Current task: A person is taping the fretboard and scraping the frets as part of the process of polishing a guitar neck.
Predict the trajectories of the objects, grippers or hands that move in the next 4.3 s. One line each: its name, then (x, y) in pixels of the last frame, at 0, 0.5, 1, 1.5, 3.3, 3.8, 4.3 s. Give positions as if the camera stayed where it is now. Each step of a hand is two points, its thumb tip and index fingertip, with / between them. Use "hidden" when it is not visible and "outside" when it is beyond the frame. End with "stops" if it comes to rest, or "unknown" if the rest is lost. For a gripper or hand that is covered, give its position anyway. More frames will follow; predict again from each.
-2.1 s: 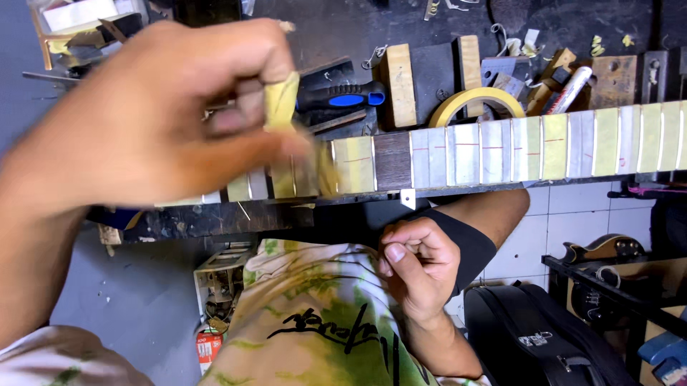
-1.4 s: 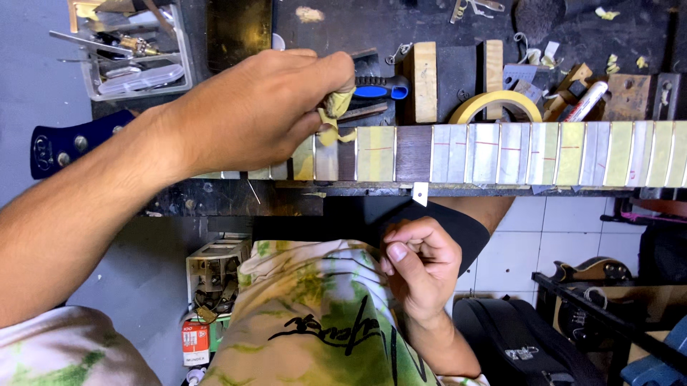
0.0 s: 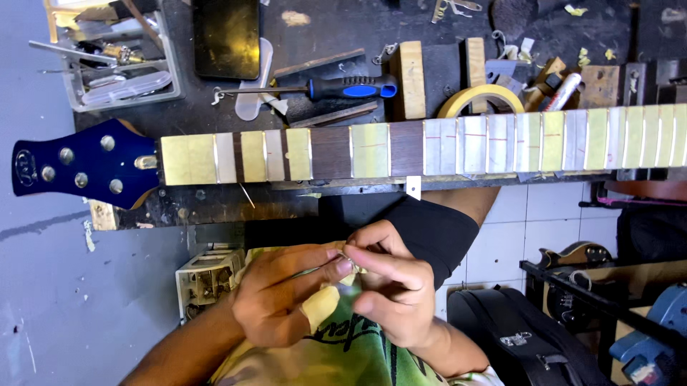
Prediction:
crumpled scrap of masking tape: (350, 270) (374, 297) (423, 252) hidden hidden hidden hidden
left hand: (312, 315)/(323, 294) (344, 310)/(361, 292) (375, 295)/(377, 285) (325, 175)/(324, 154) (345, 155)/(327, 150) (346, 154)/(327, 153) (433, 151)/(397, 41)
right hand: (356, 292)/(352, 252) (388, 298)/(381, 281) (424, 252)/(423, 242) (414, 126)/(428, 126) (549, 24)/(555, 33) (544, 22)/(546, 24) (556, 23)/(600, 10)

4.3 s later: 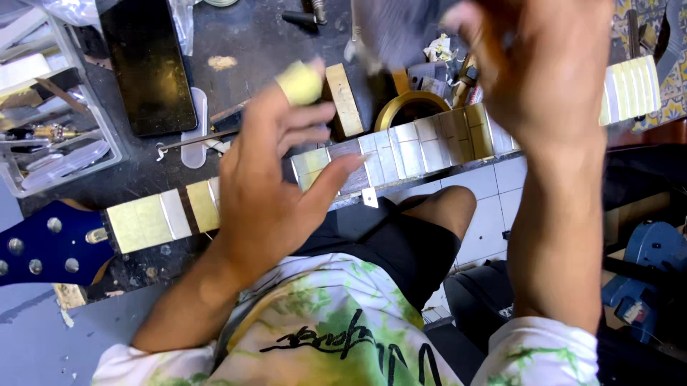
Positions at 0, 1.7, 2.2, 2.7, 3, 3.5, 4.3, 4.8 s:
yellow masking tape roll: (413, 118) (413, 118) (413, 118) (413, 118) (410, 115) (431, 122) (486, 138) (459, 174)
black dusting brush: (395, 27) (445, 70) hidden hidden hidden (489, 35) stops
left hand: (363, 165)/(299, 79) (266, 127)/(249, 111) (262, 126)/(256, 108) (272, 132)/(255, 106) (273, 135)/(254, 109) (271, 131)/(257, 113) (404, 240)/(383, 225) (388, 278)/(376, 269)
right hand: (436, 34)/(471, 16) (438, 66)/(467, 30) unknown

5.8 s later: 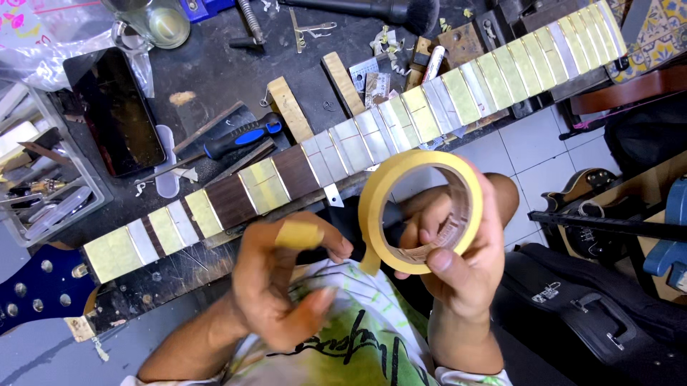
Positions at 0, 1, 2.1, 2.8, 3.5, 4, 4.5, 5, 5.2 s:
yellow masking tape roll: (421, 212) (392, 309) (363, 288) (326, 242) stops
left hand: (329, 283)/(310, 235) (338, 272)/(343, 254) (318, 237)/(312, 190) (304, 134)/(281, 107) (306, 133)/(281, 104) (306, 132)/(282, 104) (307, 132)/(281, 102) (306, 132)/(280, 103) (303, 130)/(284, 110)
right hand: (435, 255)/(458, 165) (410, 319)/(433, 282) (368, 332)/(378, 302) (345, 288)/(328, 276) (347, 289)/(332, 273) (350, 287)/(334, 274) stops

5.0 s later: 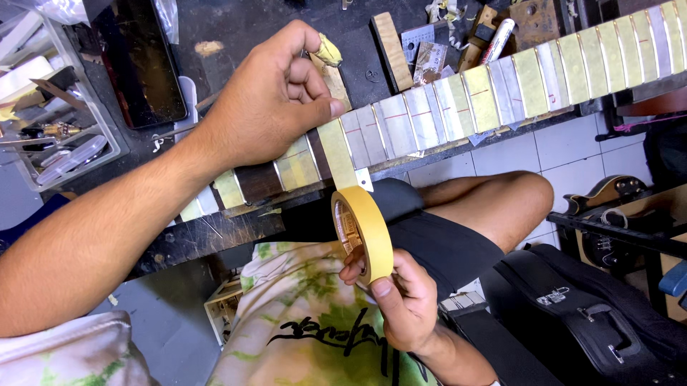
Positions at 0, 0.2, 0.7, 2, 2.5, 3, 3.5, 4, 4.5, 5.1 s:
yellow masking tape roll: (362, 236) (361, 234) (358, 232) (357, 222) (361, 220) (360, 229) (367, 240) (362, 239) (357, 242) (340, 241)
thin metal cutter blade: (364, 179) (364, 179) (364, 179) (363, 175) (413, 200) (319, 191) (363, 179) hidden hidden hidden
left hand: (345, 105)/(321, 68) (341, 103)/(324, 77) (345, 133)/(348, 110) (340, 271)/(309, 228) (369, 278)/(345, 242) (365, 269)/(344, 245) (373, 279)/(353, 253) (365, 278)/(346, 253) (360, 281)/(342, 256) (348, 288)/(325, 264)
right hand: (381, 284)/(360, 269) (378, 280)/(357, 268) (367, 275)/(353, 263) (364, 178)/(381, 170) (444, 204)/(443, 201) (351, 200)/(349, 187) (392, 189)/(388, 178) (393, 169)/(378, 162) (361, 164)/(361, 127) (324, 178)/(346, 109)

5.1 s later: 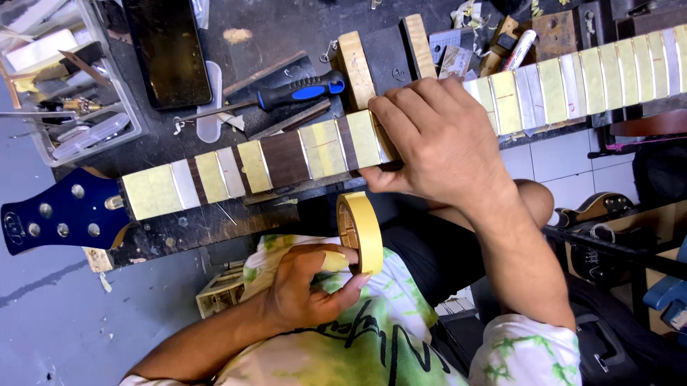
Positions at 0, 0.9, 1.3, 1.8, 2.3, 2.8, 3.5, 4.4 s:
yellow masking tape roll: (360, 233) (366, 259) (370, 265) (360, 265) (369, 245) (377, 234) (372, 242) (374, 226)
left hand: (365, 279)/(344, 254) (354, 253)/(350, 199) (347, 258)/(352, 235) (322, 235)/(333, 244) (350, 105)/(328, 85) (343, 95)/(332, 85) (369, 183)/(394, 167) (353, 106)/(341, 89)
right hand: (352, 168)/(377, 103) (380, 273)/(365, 263) (386, 275)/(368, 267) (377, 286)/(360, 274) (360, 273)/(355, 258) (377, 270)/(367, 256) (364, 276)/(365, 271) (371, 264)/(364, 252)

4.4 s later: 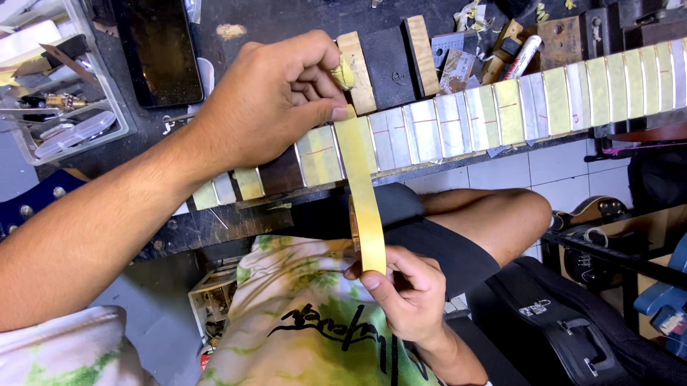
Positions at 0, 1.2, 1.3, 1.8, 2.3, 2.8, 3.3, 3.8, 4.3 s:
yellow masking tape roll: (367, 238) (366, 238) (366, 238) (366, 236) (359, 226) (363, 231) (363, 231) (365, 227) (365, 245)
thin metal cutter blade: hidden hidden hidden hidden hidden hidden (416, 195) (361, 196) (394, 179)
left hand: (349, 111)/(337, 94) (348, 115)/(327, 88) (348, 115)/(329, 89) (347, 115)/(329, 89) (343, 112)/(335, 97) (366, 175)/(361, 105) (367, 167)/(336, 172) (371, 272)/(348, 248) (371, 276)/(357, 259)
right hand: (364, 275)/(357, 262) (365, 276)/(356, 265) (364, 276)/(356, 265) (364, 272)/(357, 263) (355, 255)/(350, 250) (406, 190)/(401, 173) (439, 196)/(442, 190) (389, 205)/(379, 192) (417, 201)/(412, 186)

